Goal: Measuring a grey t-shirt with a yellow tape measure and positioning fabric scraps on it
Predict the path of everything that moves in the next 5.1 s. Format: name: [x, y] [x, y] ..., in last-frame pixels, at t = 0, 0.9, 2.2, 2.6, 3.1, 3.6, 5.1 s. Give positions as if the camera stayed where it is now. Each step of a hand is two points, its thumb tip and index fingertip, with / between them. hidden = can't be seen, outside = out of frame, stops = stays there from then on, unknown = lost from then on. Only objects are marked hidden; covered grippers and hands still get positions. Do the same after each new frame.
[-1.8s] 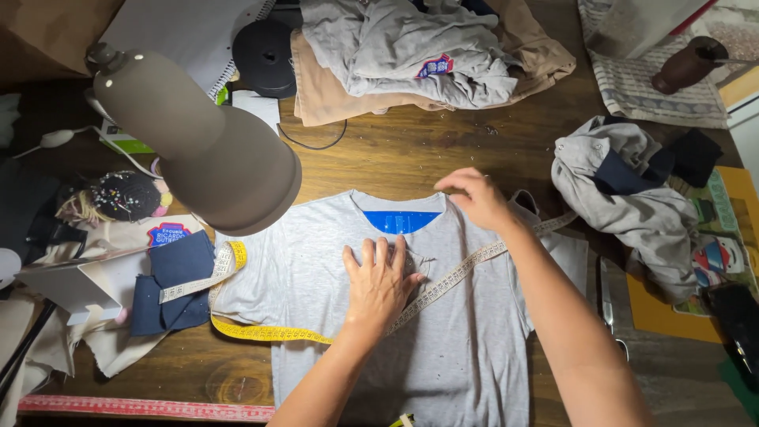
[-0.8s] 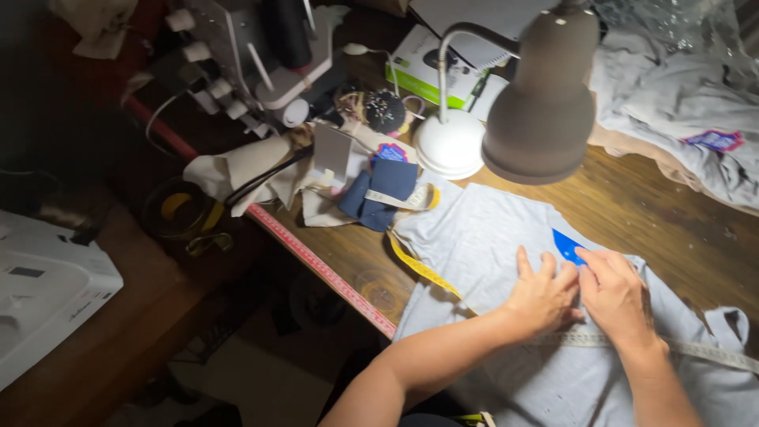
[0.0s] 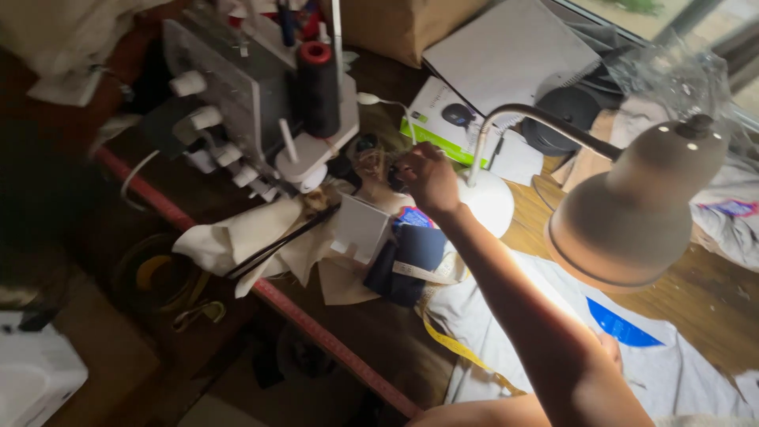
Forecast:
yellow and white tape measure: [463, 349] [463, 349] [463, 349] [463, 349] [463, 349] [463, 349] [508, 405]
left hand: [552, 260]/[542, 213] [638, 406]/[632, 354] [639, 411]/[634, 364] [641, 411]/[635, 363] outside/[627, 398] outside/[637, 390] [583, 400]/[580, 367]
right hand: [395, 175]/[399, 167] [623, 331]/[627, 329] [609, 332]/[610, 326] [608, 337]/[608, 328] [615, 337]/[620, 331] [651, 368]/[652, 359] [641, 415]/[640, 396]

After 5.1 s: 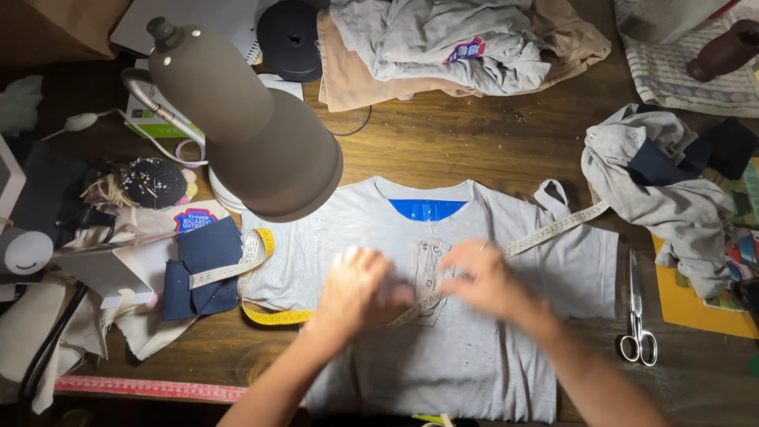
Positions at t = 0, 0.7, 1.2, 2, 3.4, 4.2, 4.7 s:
yellow and white tape measure: [417, 308] [432, 288] [552, 238] [490, 215] stops
left hand: [400, 293]/[386, 269] [317, 301]/[279, 312] [418, 208]/[416, 210] [391, 176]/[394, 175] [378, 175]/[390, 173] [385, 167]/[392, 167] [383, 173]/[387, 164]
right hand: [447, 276]/[441, 262] [549, 263]/[545, 266] [429, 208]/[432, 216] [460, 178]/[453, 182] [461, 189]/[454, 183] [462, 183]/[448, 177] [448, 184]/[442, 175]

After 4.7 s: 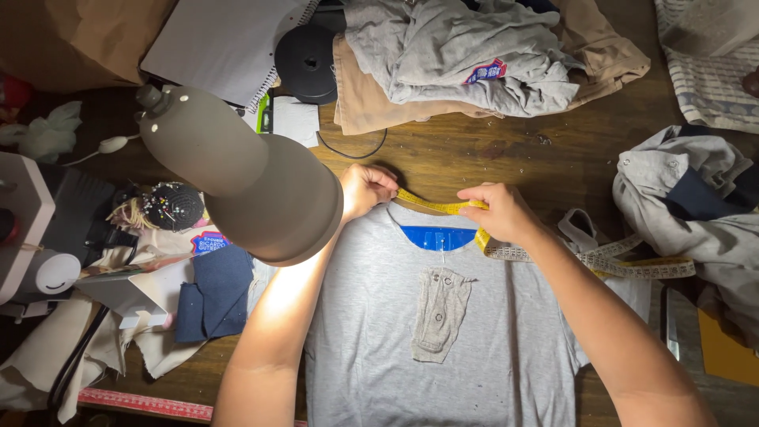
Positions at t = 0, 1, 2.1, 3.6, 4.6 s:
yellow and white tape measure: [496, 249] [497, 250] [522, 239] [540, 234] [539, 237]
left hand: [396, 195]/[400, 186] [386, 202]/[388, 199] [457, 252]/[437, 220] [456, 267]/[437, 217] [454, 266]/[436, 217]
right hand: [463, 208]/[457, 198] [463, 214]/[459, 209] [480, 202]/[487, 194] [488, 203]/[486, 197] [488, 203]/[488, 200]

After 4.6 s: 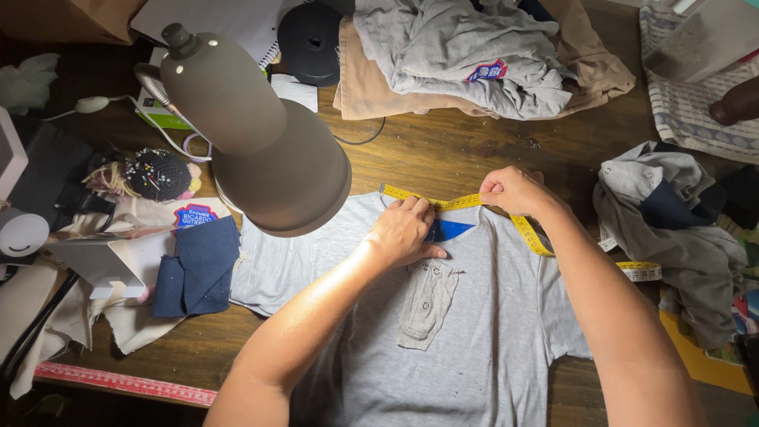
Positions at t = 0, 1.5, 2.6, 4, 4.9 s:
yellow and white tape measure: [528, 235] [529, 235] [545, 222] stops
left hand: [444, 258]/[429, 210] [441, 253]/[427, 212] [432, 238]/[425, 212] [431, 231]/[426, 208] [391, 203]/[384, 182]
right hand: [481, 200]/[481, 197] [479, 200]/[481, 199] [435, 210]/[434, 207] [205, 193]/[207, 188] [163, 168]/[164, 160]

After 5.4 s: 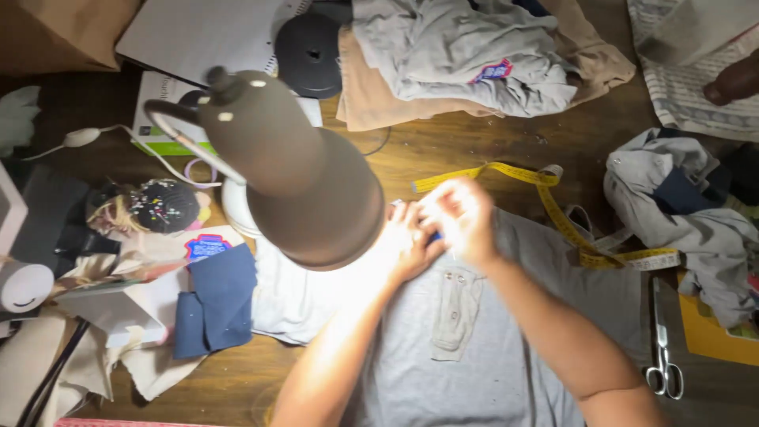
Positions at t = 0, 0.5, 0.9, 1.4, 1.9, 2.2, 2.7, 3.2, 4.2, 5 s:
left hand: [445, 226]/[447, 215] [427, 206]/[431, 202] [430, 201]/[429, 200] [434, 202]/[435, 195] [441, 205]/[443, 198] [443, 205]/[442, 197] [440, 202]/[441, 196] [438, 202]/[440, 196] [434, 200]/[437, 191] outside
right hand: [420, 211]/[430, 197] [446, 195]/[449, 194] [449, 192]/[450, 193] [448, 192]/[447, 191] [448, 192]/[450, 189] [449, 192]/[449, 188] [452, 194]/[455, 194] [452, 194]/[454, 194] [462, 194]/[459, 188] outside

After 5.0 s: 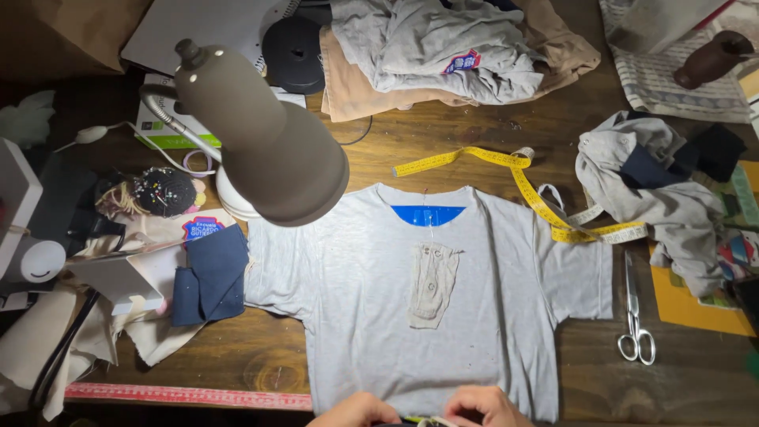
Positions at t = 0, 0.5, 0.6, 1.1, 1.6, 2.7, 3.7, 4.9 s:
navy fabric strip: [211, 276] [211, 276] [211, 276] [211, 276] [204, 289] [436, 310] [400, 295] [444, 223]
left hand: [403, 423]/outside outside outside [253, 370]/[232, 372] [177, 312]/[167, 298] [353, 295]/[345, 269] [312, 257]/[298, 259] [326, 209]/[307, 222]
right hand: [442, 419]/[452, 423] outside outside/[404, 426] outside [363, 403]/[349, 382] [505, 352]/[503, 316] [495, 316]/[508, 321] [563, 257]/[566, 247]

